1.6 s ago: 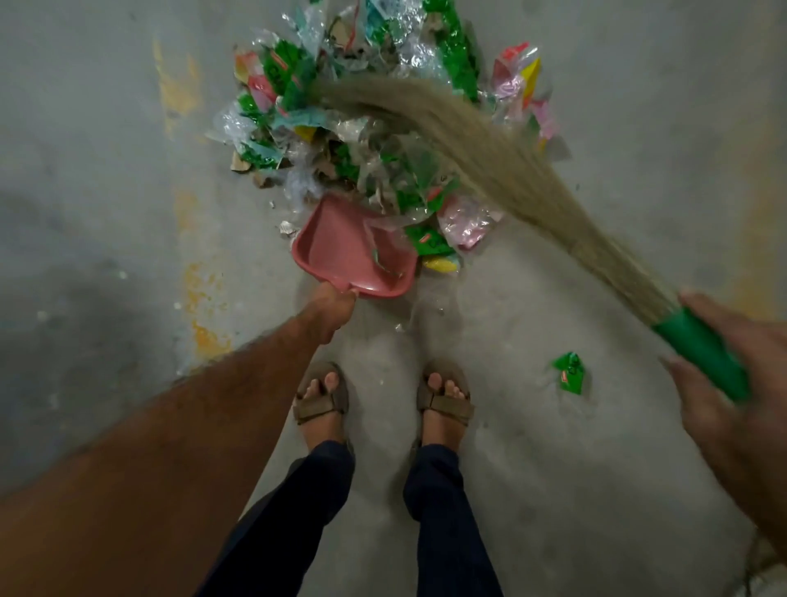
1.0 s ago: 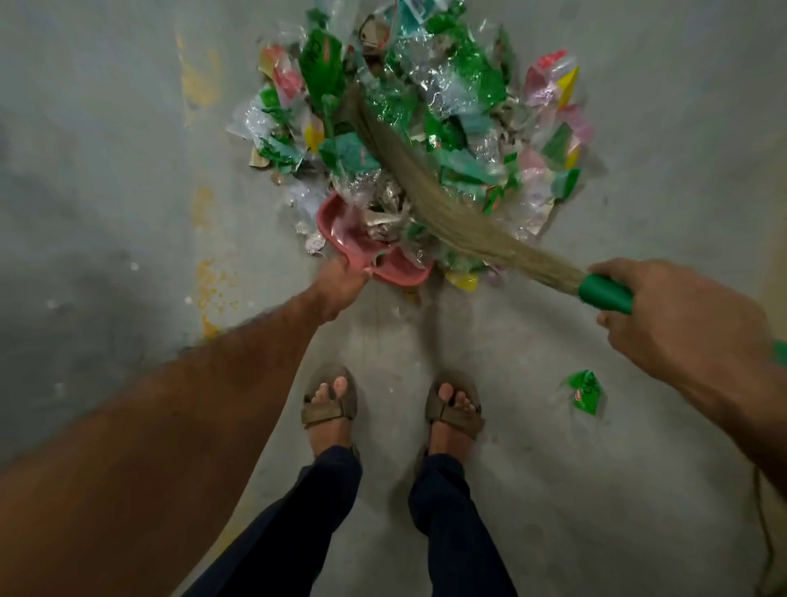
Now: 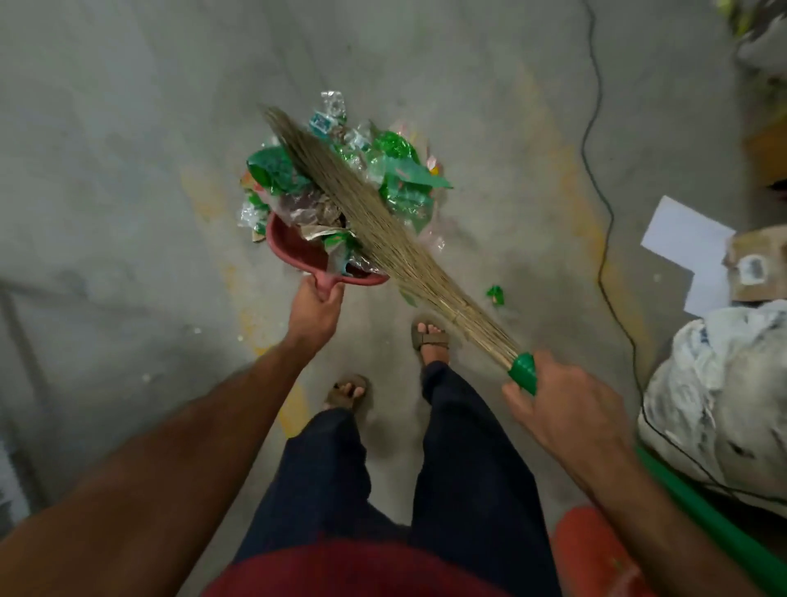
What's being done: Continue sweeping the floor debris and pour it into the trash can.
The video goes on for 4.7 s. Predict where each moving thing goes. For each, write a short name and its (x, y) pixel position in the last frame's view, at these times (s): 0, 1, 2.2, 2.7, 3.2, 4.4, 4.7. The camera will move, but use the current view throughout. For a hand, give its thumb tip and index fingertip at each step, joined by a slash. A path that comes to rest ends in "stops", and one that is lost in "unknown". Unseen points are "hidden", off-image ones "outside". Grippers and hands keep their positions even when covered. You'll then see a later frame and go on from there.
pink plastic dustpan: (320, 255) outside hidden hidden outside (346, 430) (404, 351)
straw broom with green handle: (424, 281) outside outside outside outside (517, 533) (524, 429)
plastic wrappers and cardboard scraps: (350, 191) outside outside outside (333, 210) stops
left hand: (339, 283)/(327, 288) outside unknown
right hand: (507, 378)/(533, 378) outside outside outside outside outside (499, 476)/(505, 495)

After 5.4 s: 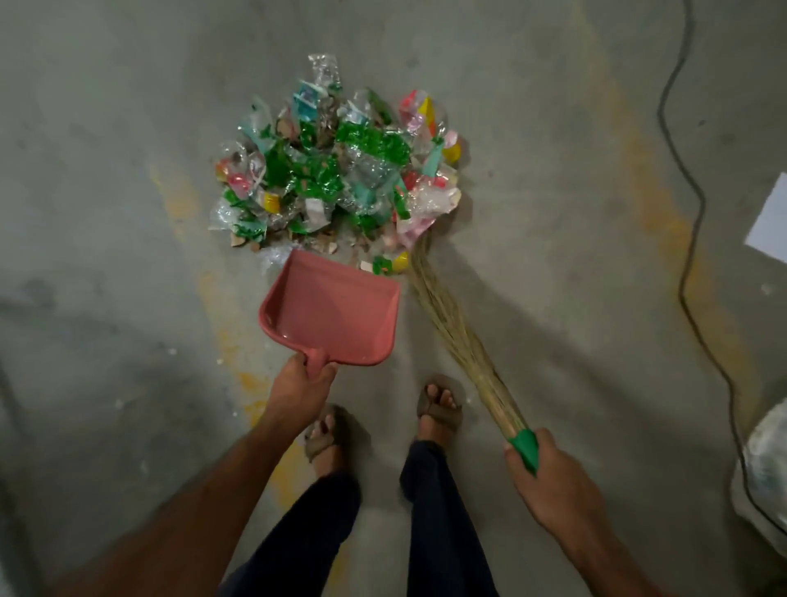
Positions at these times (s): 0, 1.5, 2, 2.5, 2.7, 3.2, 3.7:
pink plastic dustpan: (331, 310) (353, 264) (366, 246) (347, 271) (336, 279) (223, 348) outside
straw broom with green handle: (473, 357) (454, 168) (434, 236) (441, 291) (464, 308) (497, 596) hidden
plastic wrappers and cardboard scraps: (338, 172) (320, 181) (338, 183) (347, 214) (334, 209) (287, 193) (550, 331)
left hand: (331, 363)/(321, 369) (355, 290)/(352, 298) (373, 260)/(363, 266) (368, 299)/(362, 307) (359, 312)/(350, 322) (259, 427)/(248, 420) outside
right hand: (508, 445)/(527, 456) (516, 206)/(513, 176) (490, 272)/(484, 242) (518, 372)/(541, 375) (566, 429)/(601, 439) outside unknown

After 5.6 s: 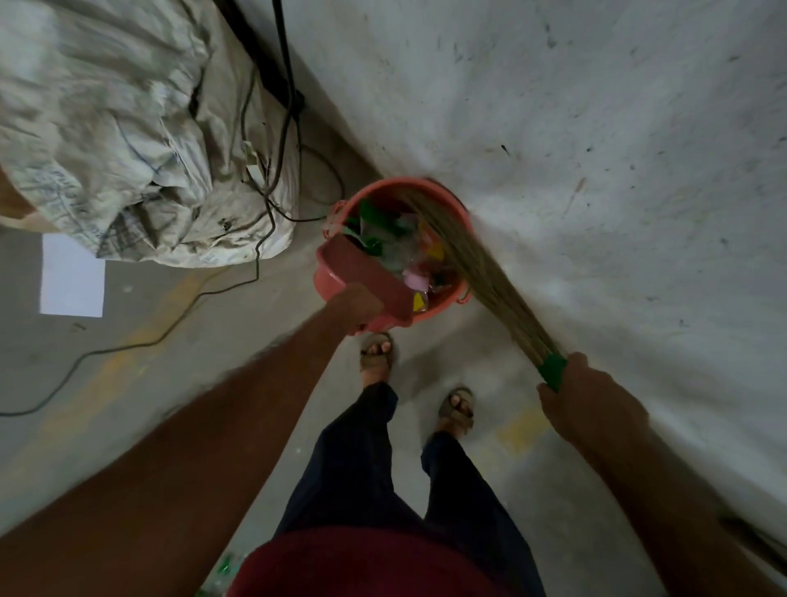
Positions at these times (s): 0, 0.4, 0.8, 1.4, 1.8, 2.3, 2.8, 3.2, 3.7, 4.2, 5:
pink plastic dustpan: (364, 281) (376, 296) (372, 349) outside outside outside outside outside outside outside outside
straw broom with green handle: (498, 295) (509, 344) (520, 390) (363, 533) outside outside outside outside outside (151, 585) outside
plastic wrappers and cardboard scraps: (400, 252) (400, 252) (400, 252) (400, 252) (400, 252) (400, 252) (400, 252) (400, 252) outside outside outside
left hand: (375, 312)/(373, 319) (387, 333)/(389, 338) (376, 391)/(371, 396) outside outside outside outside outside outside outside outside
right hand: (544, 379)/(571, 373) (560, 458)/(586, 452) (576, 496)/(606, 491) (477, 586)/(491, 529) outside outside outside (107, 583)/(113, 558) outside/(115, 591) (157, 562)/(157, 541) outside

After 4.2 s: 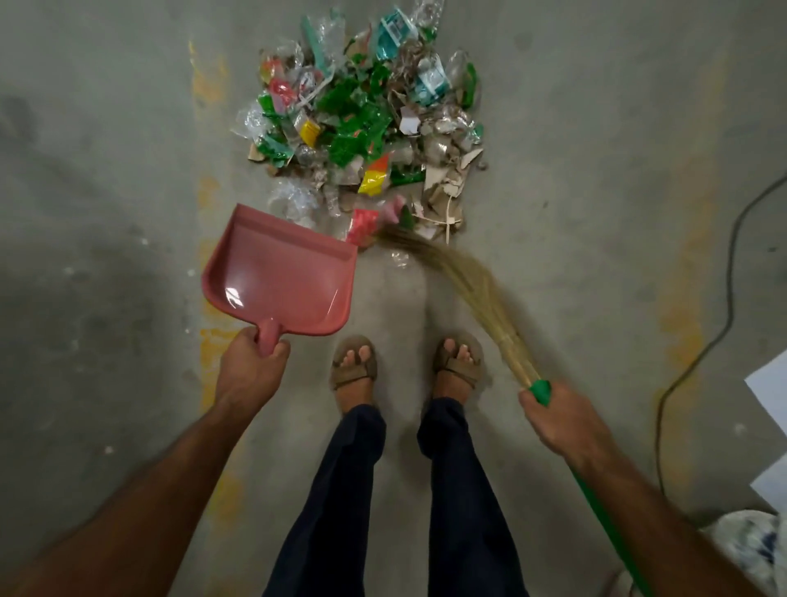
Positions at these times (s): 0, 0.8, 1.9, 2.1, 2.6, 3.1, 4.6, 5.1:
pink plastic dustpan: (282, 273) (394, 271) (406, 214) (406, 207) (401, 224) (186, 586) outside outside
straw broom with green handle: (489, 310) (583, 235) (489, 276) (491, 319) (542, 540) hidden outside outside
plastic wrappers and cardboard scraps: (363, 129) (372, 129) (402, 174) (403, 182) (408, 163) (473, 142) outside outside
left hand: (284, 340)/(274, 348) (381, 315)/(368, 318) (403, 248)/(387, 246) (399, 254)/(383, 247) (344, 329)/(319, 317) outside/(60, 532) outside unknown
right hand: (519, 389)/(537, 402) (616, 335)/(640, 303) (522, 382)/(543, 389) (536, 453)/(560, 457) outside unknown

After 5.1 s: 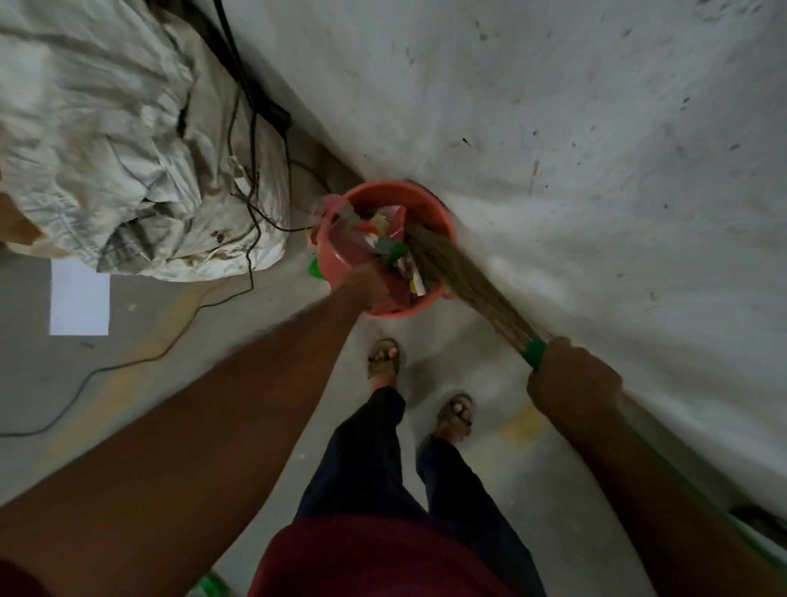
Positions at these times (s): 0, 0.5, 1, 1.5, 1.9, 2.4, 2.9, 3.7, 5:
pink plastic dustpan: (370, 302) (367, 287) (392, 359) (281, 587) outside outside outside outside outside
straw broom with green handle: (482, 295) (514, 317) (529, 365) (410, 495) outside outside outside outside outside
plastic wrappers and cardboard scraps: (387, 244) outside outside outside outside outside outside outside outside
right hand: (544, 367)/(558, 365) (572, 409)/(593, 402) (592, 453)/(616, 448) (531, 552)/(548, 543) outside outside outside outside outside

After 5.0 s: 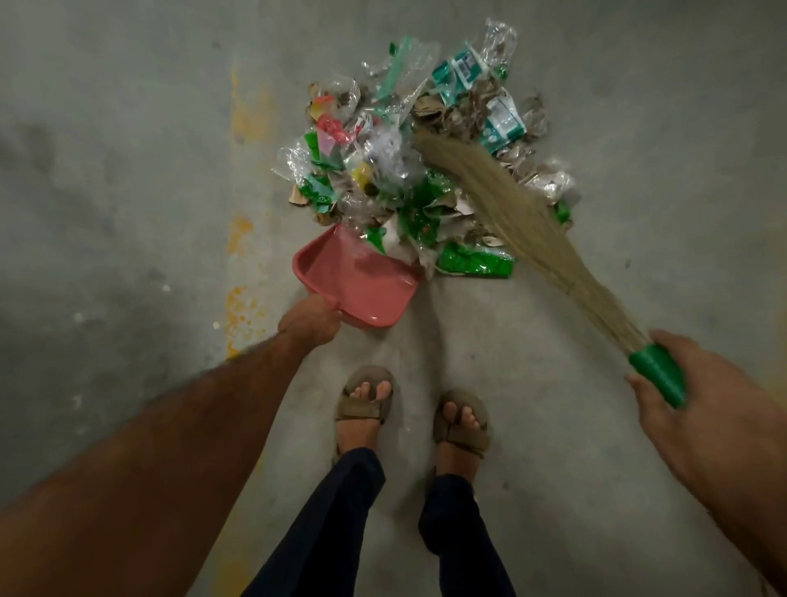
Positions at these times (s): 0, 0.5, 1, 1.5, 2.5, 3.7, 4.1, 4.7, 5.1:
pink plastic dustpan: (357, 277) (365, 251) (358, 268) (364, 307) hidden hidden outside outside hidden
straw broom with green handle: (559, 265) (487, 287) (462, 362) (513, 468) hidden hidden outside hidden hidden
plastic wrappers and cardboard scraps: (418, 166) (410, 171) (400, 195) (417, 210) (714, 346) outside outside outside outside
left hand: (337, 311)/(334, 305) (360, 279)/(356, 271) (353, 317)/(337, 314) (350, 373)/(331, 363) unknown
right hand: (636, 377)/(657, 334) (554, 344)/(558, 321) (537, 515)/(546, 475) outside unknown

